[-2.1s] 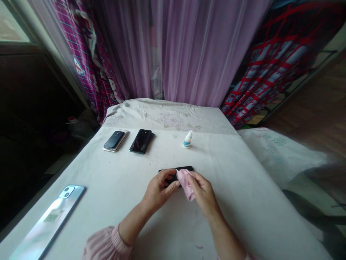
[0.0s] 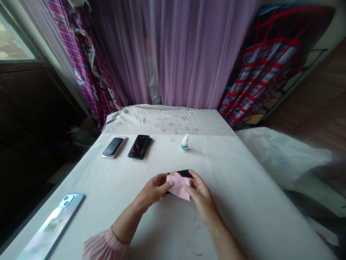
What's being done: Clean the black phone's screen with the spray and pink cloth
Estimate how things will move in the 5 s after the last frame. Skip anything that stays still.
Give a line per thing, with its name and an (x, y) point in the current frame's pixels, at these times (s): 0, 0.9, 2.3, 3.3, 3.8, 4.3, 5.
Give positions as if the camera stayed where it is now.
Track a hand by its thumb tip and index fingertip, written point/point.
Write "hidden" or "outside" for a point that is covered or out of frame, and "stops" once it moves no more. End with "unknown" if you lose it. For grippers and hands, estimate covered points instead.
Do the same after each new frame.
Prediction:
pink cleaning cloth: (179, 186) (183, 195) (184, 176) (177, 175) (185, 172) (187, 170) (187, 169)
left hand: (176, 181)/(175, 181) (176, 191)/(176, 194) (168, 194)/(167, 175) (168, 194)/(167, 175) (167, 195)/(164, 174) stops
right hand: (185, 185)/(188, 171) (190, 192)/(186, 185) (186, 189)/(179, 175) (180, 189)/(171, 176) (189, 185)/(180, 171) (190, 180)/(181, 170) (190, 179)/(183, 170)

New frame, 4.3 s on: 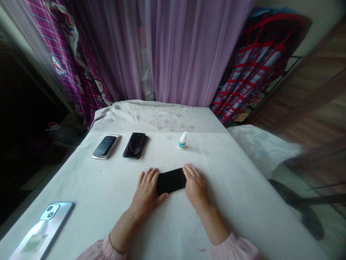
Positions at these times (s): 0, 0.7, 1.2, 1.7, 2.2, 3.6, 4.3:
pink cleaning cloth: (185, 167) (185, 166) (178, 169) (176, 172) (178, 175) (182, 183) (184, 168)
right hand: (189, 177)/(179, 167) (189, 176)/(181, 167) (182, 179)/(174, 169) (180, 185)/(171, 174) (181, 188)/(173, 177) (187, 198)/(177, 185) (189, 177)/(180, 168)

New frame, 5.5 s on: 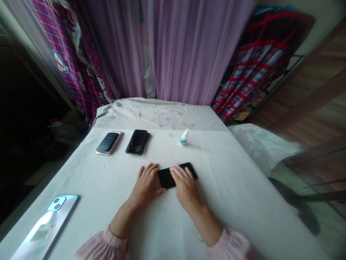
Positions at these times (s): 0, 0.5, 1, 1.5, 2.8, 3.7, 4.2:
pink cleaning cloth: (174, 168) (181, 167) (186, 167) (190, 169) (193, 175) (187, 172) (189, 168)
right hand: (178, 179)/(169, 170) (183, 179)/(174, 170) (190, 179)/(181, 169) (195, 181)/(185, 170) (198, 187)/(187, 175) (188, 181)/(179, 174) (192, 178)/(181, 169)

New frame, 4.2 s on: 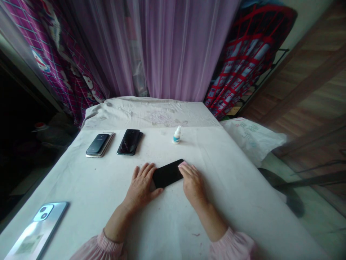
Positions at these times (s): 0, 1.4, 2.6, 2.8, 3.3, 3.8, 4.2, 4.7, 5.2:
pink cleaning cloth: (182, 165) (167, 166) (170, 174) (179, 170) (172, 177) (179, 159) (181, 183) (175, 178) (173, 163)
left hand: (161, 188)/(157, 169) (161, 188)/(158, 169) (160, 188)/(157, 169) (160, 188)/(157, 169) (161, 188)/(157, 169) (160, 187)/(157, 168) (155, 180)/(155, 164) (172, 195)/(160, 169) (172, 195)/(161, 168)
right hand: (185, 174)/(175, 167) (169, 172)/(161, 168) (174, 182)/(164, 176) (184, 179)/(173, 173) (176, 187)/(165, 180) (183, 163)/(173, 160) (189, 187)/(177, 182) (179, 187)/(169, 182) (176, 171)/(167, 167)

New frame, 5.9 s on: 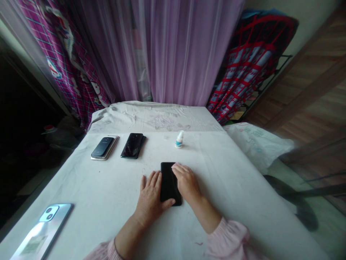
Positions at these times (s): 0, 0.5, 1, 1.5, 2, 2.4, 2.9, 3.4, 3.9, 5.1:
pink cleaning cloth: (175, 166) (172, 163) (174, 169) (172, 174) (165, 164) (164, 165) (164, 164) (165, 162) (180, 171) (187, 168)
left hand: (174, 200)/(163, 173) (174, 200)/(163, 173) (174, 200)/(164, 173) (173, 199)/(163, 173) (173, 202)/(163, 174) (174, 206)/(164, 176) (176, 206)/(165, 176) (174, 205)/(165, 177) (160, 200)/(152, 178) (157, 196)/(152, 175)
right hand: (178, 174)/(169, 169) (175, 167)/(168, 164) (176, 177)/(168, 172) (173, 182)/(165, 177) (168, 167)/(161, 165) (166, 170)/(160, 170) (166, 170)/(159, 170) (168, 166)/(161, 166) (186, 176)/(176, 172) (192, 173)/(181, 170)

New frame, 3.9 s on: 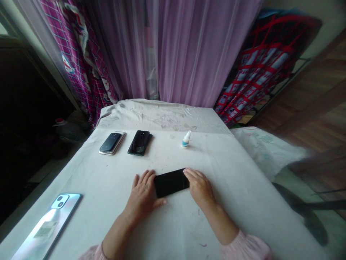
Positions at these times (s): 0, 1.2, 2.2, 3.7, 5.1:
pink cleaning cloth: (186, 170) (193, 169) (185, 174) (188, 179) (189, 177)
left hand: (165, 198)/(157, 175) (161, 194)/(157, 172) (165, 194)/(167, 175) (178, 195)/(174, 173) (177, 195)/(173, 173)
right hand: (191, 177)/(181, 172) (198, 174)/(187, 170) (191, 175)/(183, 172) (193, 181)/(185, 180) (193, 178)/(185, 177)

